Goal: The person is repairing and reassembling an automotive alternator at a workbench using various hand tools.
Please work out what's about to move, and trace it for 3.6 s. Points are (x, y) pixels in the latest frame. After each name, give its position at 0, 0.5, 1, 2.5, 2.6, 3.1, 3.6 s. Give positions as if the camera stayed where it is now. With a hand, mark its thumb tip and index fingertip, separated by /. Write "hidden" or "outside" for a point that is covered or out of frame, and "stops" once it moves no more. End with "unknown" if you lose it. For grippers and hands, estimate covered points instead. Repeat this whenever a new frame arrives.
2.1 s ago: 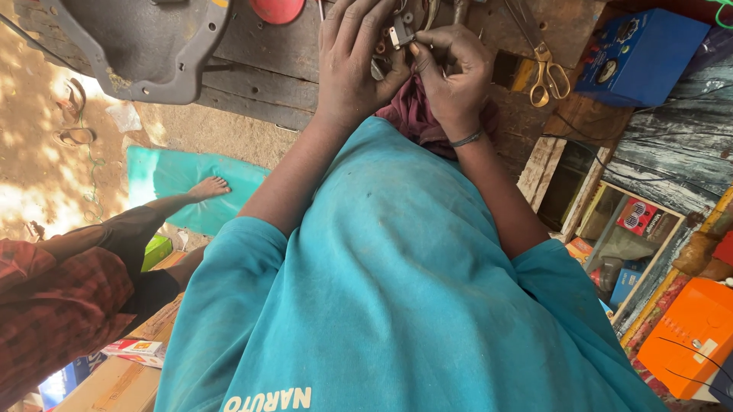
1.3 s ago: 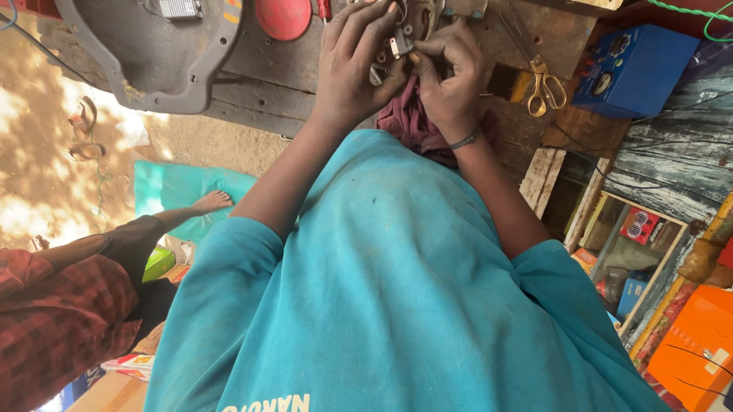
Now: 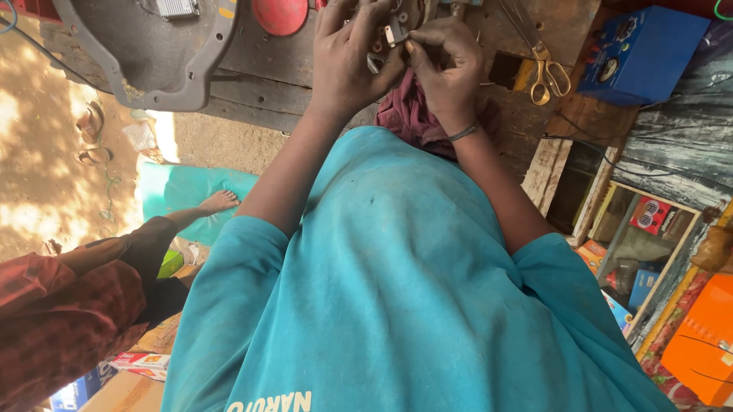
thin metal pin: (405, 39) (420, 40) (409, 40) (422, 52) (424, 53) (409, 54) (410, 62)
left hand: (397, 44)/(390, 0) (396, 46)/(388, 1) (405, 45)/(388, 5) (395, 54)/(383, 1) (392, 56)/outside (403, 63)/outside (402, 71)/outside
right hand: (407, 41)/(413, 38) (427, 43)/(427, 26) (412, 48)/(414, 38) (430, 49)/(425, 38) (432, 48)/(428, 38) (417, 57)/(422, 48) (416, 60)/(420, 60)

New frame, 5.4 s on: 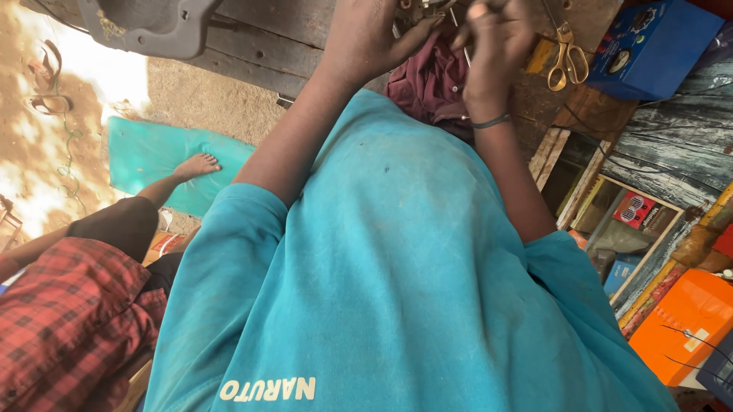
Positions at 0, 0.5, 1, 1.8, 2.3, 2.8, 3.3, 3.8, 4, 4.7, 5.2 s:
automotive alternator: (421, 5) (421, 5) (421, 5) (421, 5) (421, 5) outside outside outside outside (413, 7) (411, 8)
thin metal pin: (454, 16) (438, 24) (435, 27) (440, 24) (448, 17) hidden hidden hidden hidden hidden hidden
right hand: (478, 6)/(474, 11) (442, 32)/(449, 23) (443, 29)/(444, 23) (452, 27)/(462, 25) (458, 18)/(456, 13) outside outside outside outside outside outside

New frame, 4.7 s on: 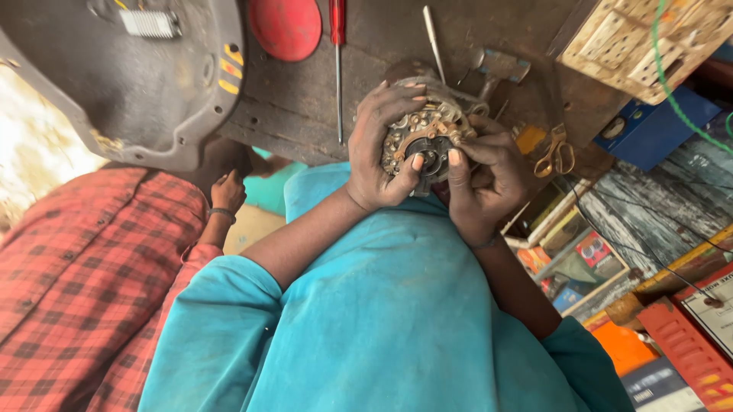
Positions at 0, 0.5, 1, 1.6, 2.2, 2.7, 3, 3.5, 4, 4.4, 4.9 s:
automotive alternator: (426, 134) (428, 140) (398, 148) stops
left hand: (425, 159)/(414, 101) (430, 171)/(424, 111) (280, 119)/(267, 89) (132, 114)/(94, 97) (105, 47)/(86, 38) (93, 30)/(85, 31) (24, 24)/(16, 29) (77, 42)/(66, 43) (109, 72)/(101, 62) (114, 112)/(102, 114) (93, 110)/(85, 118)
right hand: (452, 152)/(460, 146) (474, 160)/(482, 148) (486, 190)/(487, 184) (486, 217)/(486, 210) (468, 233)/(470, 223) (468, 234)/(471, 225) (461, 232)/(463, 222) (458, 230)/(462, 220) (457, 226)/(459, 217) stops

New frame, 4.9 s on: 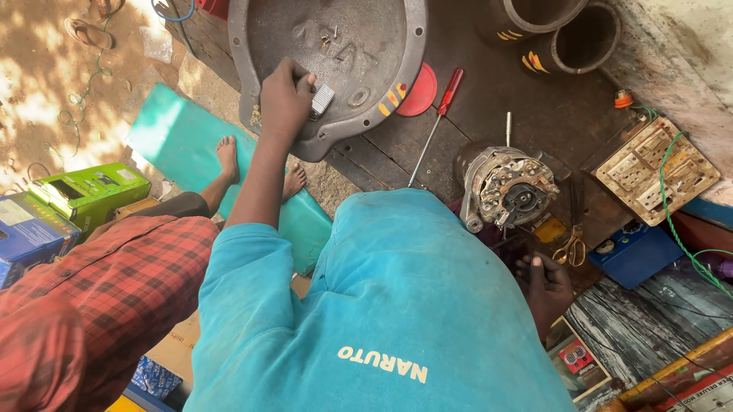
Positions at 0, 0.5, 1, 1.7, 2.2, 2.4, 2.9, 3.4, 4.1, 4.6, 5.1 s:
silver finned voltage regulator: (322, 98) (326, 67) (333, 61) (333, 61) (333, 61) (333, 61) (333, 61) (333, 61) (333, 61) (324, 63) (294, 44)
small metal screw: hidden hidden hidden (298, 63) (302, 62) (333, 72) (492, 168) (485, 171) (525, 241) (546, 250) (569, 267)
left hand: (312, 76)/(302, 78) (302, 68)/(306, 58) (309, 62)/(310, 55) (312, 57)/(310, 54) (315, 60)/(314, 56) (347, 76)/(347, 69) (488, 167)/(490, 160) (481, 172)/(480, 167) (518, 250)/(537, 230) (334, 70)/(309, 47) (275, 32)/(286, 47)
right hand: (536, 258)/(536, 254) (529, 259)/(530, 257) (525, 257)/(525, 252) (526, 247)/(540, 238) (500, 225)/(536, 200) (497, 227)/(533, 200) (495, 227)/(529, 200) (491, 223)/(528, 201) (527, 243)/(524, 234) (554, 252)/(555, 246) (577, 268)/(576, 265)

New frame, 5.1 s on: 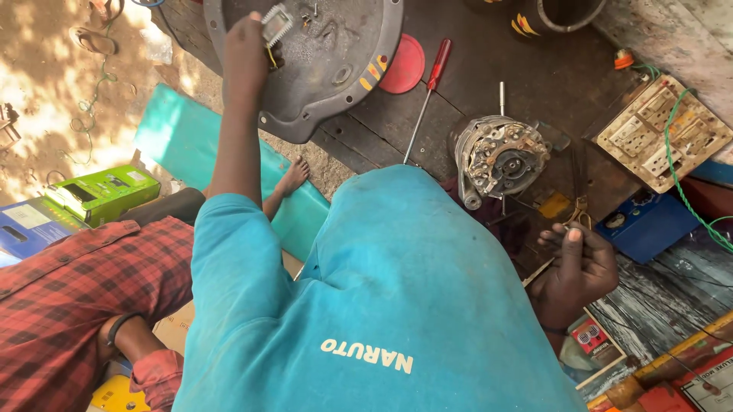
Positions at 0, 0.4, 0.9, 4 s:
silver finned voltage regulator: (275, 24) (294, 48) (309, 51) hidden
small metal screw: (566, 229) (564, 231) (562, 232) (491, 258)
left hand: (255, 14)/(268, 29) (286, 50)/(285, 37) (298, 38)/(302, 15) (351, 76)/(338, 68)
right hand: (574, 228)/(574, 226) (570, 231)/(568, 229) (566, 235)/(566, 232) (494, 259)/(503, 252)

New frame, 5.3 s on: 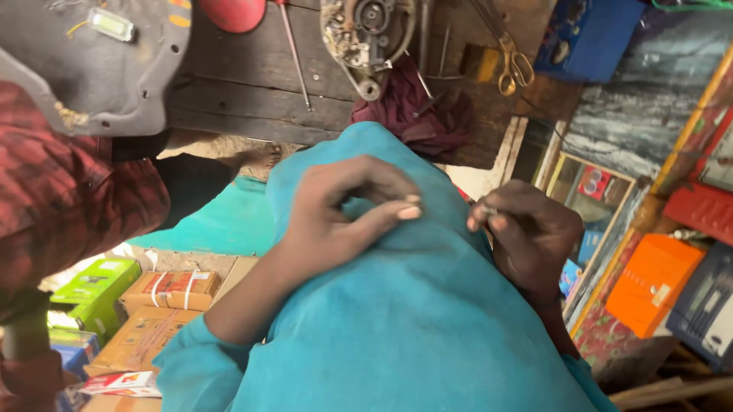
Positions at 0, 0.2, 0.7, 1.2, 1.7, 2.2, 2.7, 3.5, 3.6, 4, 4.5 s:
small metal screw: (486, 209) (445, 196) (456, 176) (456, 171) (444, 159) (408, 147) (389, 104) (341, 55) (340, 54) hidden hidden
left hand: (410, 206)/(401, 192) (425, 204)/(431, 191) (435, 172)/(446, 163) (438, 173)/(447, 165) (428, 167)/(438, 150) (400, 155)/(402, 133) (355, 121)/(358, 98) (318, 66)/(317, 58) (318, 67)/(319, 58) (315, 68)/(315, 59) (314, 85)/(324, 88)
right hand: (498, 217)/(493, 200) (451, 210)/(457, 196) (454, 179)/(464, 167) (450, 175)/(465, 169) (443, 171)/(457, 159) (420, 150)/(424, 148) (397, 101)/(403, 97) (355, 61)/(342, 49) (356, 59)/(343, 49) (377, 47)/(362, 30) (348, 93)/(348, 22)

